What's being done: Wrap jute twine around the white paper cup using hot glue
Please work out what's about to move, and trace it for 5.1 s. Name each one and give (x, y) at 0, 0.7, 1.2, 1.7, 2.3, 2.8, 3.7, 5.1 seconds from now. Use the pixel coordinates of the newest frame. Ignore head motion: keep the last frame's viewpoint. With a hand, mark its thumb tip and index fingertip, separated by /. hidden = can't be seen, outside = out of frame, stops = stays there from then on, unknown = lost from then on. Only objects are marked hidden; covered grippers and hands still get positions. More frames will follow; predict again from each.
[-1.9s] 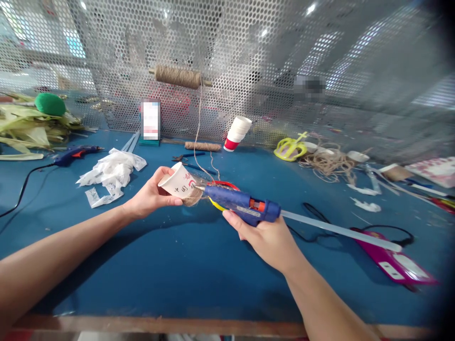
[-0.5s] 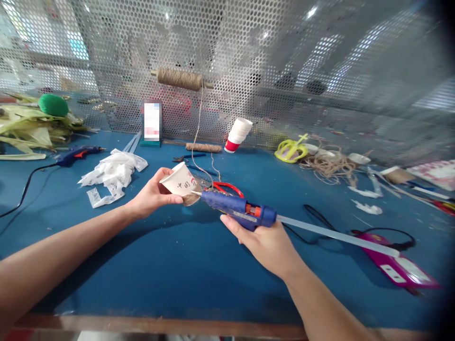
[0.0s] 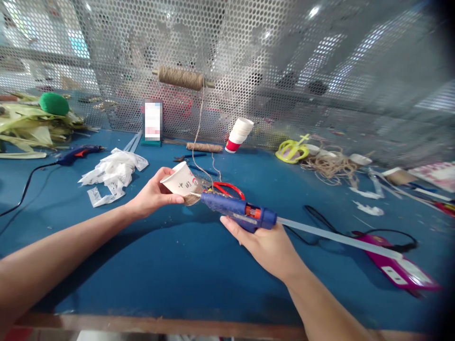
white paper cup partly wrapped in twine: (183, 183) (182, 184) (184, 182) (168, 186) (178, 207) (182, 214) (181, 211) (179, 217)
blue hot glue gun: (238, 209) (244, 203) (265, 183) (266, 187) (265, 193) stops
strand of jute twine: (197, 137) (197, 137) (197, 137) (197, 137) (203, 150) (196, 150) (196, 150) (193, 154)
left hand: (184, 200)/(175, 178) (183, 202)/(174, 179) (185, 198)/(178, 177) (163, 201)/(167, 191) (170, 223)/(179, 210) (171, 230)/(183, 218) (186, 240)/(186, 211) (184, 232)/(189, 217)
right hand: (224, 216)/(218, 217) (228, 210)/(230, 218) (245, 188)/(246, 197) (261, 182)/(270, 194) (204, 194)/(199, 196) (200, 198)/(202, 202) (200, 205)/(200, 208) (194, 207)/(194, 211)

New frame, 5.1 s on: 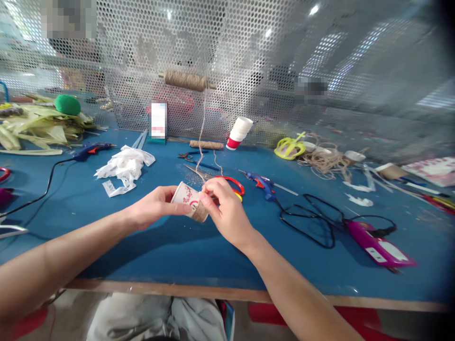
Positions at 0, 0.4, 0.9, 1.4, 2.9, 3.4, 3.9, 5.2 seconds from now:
white paper cup partly wrapped in twine: (190, 202) (184, 196) (192, 187) (189, 188) (192, 192) (199, 187) (191, 188) (207, 209)
strand of jute twine: (200, 149) (195, 146) (198, 140) (197, 140) (200, 144) (206, 144) (199, 146) (199, 150)
left hand: (195, 212)/(198, 202) (199, 206)/(195, 204) (205, 184)/(203, 190) (201, 198)/(199, 196) (202, 205)/(201, 197) (175, 160)/(171, 175) (203, 202)/(200, 193) (207, 223)/(204, 225)
right hand: (202, 193)/(202, 197) (197, 194)/(196, 197) (203, 181)/(204, 185) (201, 182)/(201, 185) (203, 186)/(206, 188) (212, 177)/(215, 182) (204, 187)/(206, 191) (190, 151)/(191, 150)

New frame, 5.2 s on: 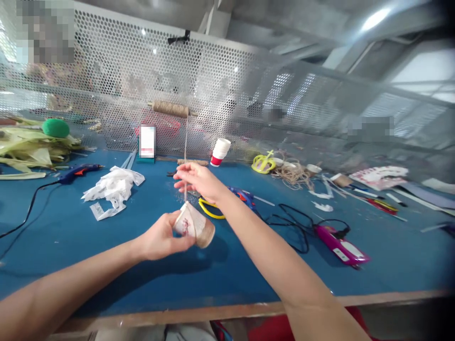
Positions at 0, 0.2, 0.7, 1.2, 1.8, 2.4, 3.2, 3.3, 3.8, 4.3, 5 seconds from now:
white paper cup partly wrapped in twine: (195, 225) (211, 262) (224, 299) (200, 235) (183, 209) (176, 204) (171, 200) stops
blue hot glue gun: (244, 196) (244, 196) (244, 196) (244, 196) (244, 192) (231, 191) (206, 213) (207, 213) (208, 213) stops
strand of jute twine: (186, 170) (200, 174) (159, 186) (161, 176) (158, 169) stops
left hand: (196, 239)/(193, 241) (208, 280)/(203, 288) outside (205, 253)/(202, 250) (190, 222)/(186, 223) (182, 214)/(179, 212) (178, 209)/(178, 206) (178, 209)/(178, 206) (178, 209)/(178, 207) (176, 209)/(177, 209) (174, 209)/(174, 213)
right hand: (178, 172)/(179, 171) (191, 142)/(190, 138) (158, 217)/(152, 215) (197, 197)/(194, 199) (245, 197)/(250, 190) (221, 199)/(221, 203) (203, 222)/(208, 230) (203, 222)/(209, 230) (203, 221)/(212, 230) stops

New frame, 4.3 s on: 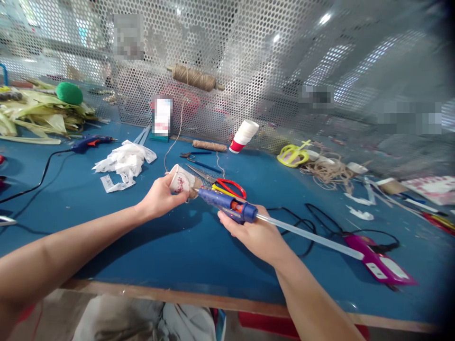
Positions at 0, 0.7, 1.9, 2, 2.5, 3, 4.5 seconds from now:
blue hot glue gun: (227, 204) (230, 204) (236, 202) (233, 203) (230, 206) (237, 202) (243, 203)
right hand: (220, 211)/(228, 223) (222, 211)/(228, 223) (226, 210)/(229, 223) (225, 212)/(228, 224) (222, 215)/(229, 224) (228, 209)/(232, 224) (233, 211)/(239, 227)

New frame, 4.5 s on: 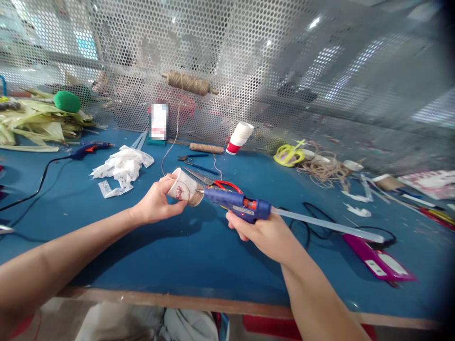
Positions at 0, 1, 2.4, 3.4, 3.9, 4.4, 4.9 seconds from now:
white paper cup partly wrapped in twine: (186, 188) (183, 185) (189, 195) (176, 197) (177, 193) (178, 194) (175, 189)
blue hot glue gun: (237, 204) (226, 209) (246, 177) (241, 179) stops
small roll of jute twine: (206, 148) (206, 148) (206, 148) (206, 148) (204, 145) (248, 157) hidden
left hand: (185, 200)/(182, 203) (185, 197)/(184, 195) (185, 206)/(180, 208) (176, 207)/(172, 210) (175, 203)/(172, 206) (175, 204)/(173, 208) (175, 198)/(170, 198)
right hand: (229, 212)/(235, 228) (220, 218)/(228, 229) (243, 177)/(248, 187) (213, 157)/(216, 156) (206, 148)/(208, 146) (243, 157)/(249, 158) (231, 149)/(232, 151)

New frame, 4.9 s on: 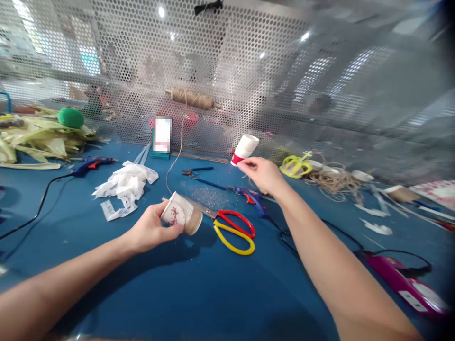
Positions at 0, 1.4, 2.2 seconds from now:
white paper cup partly wrapped in twine: (182, 214) (189, 233) (191, 230)
strand of jute twine: (174, 163) (167, 176) (167, 174)
left hand: (183, 225)/(177, 224) (195, 253)/(191, 238) (193, 254)/(189, 242)
right hand: (238, 166)/(239, 167) (198, 216)/(206, 225) (204, 209)/(206, 219)

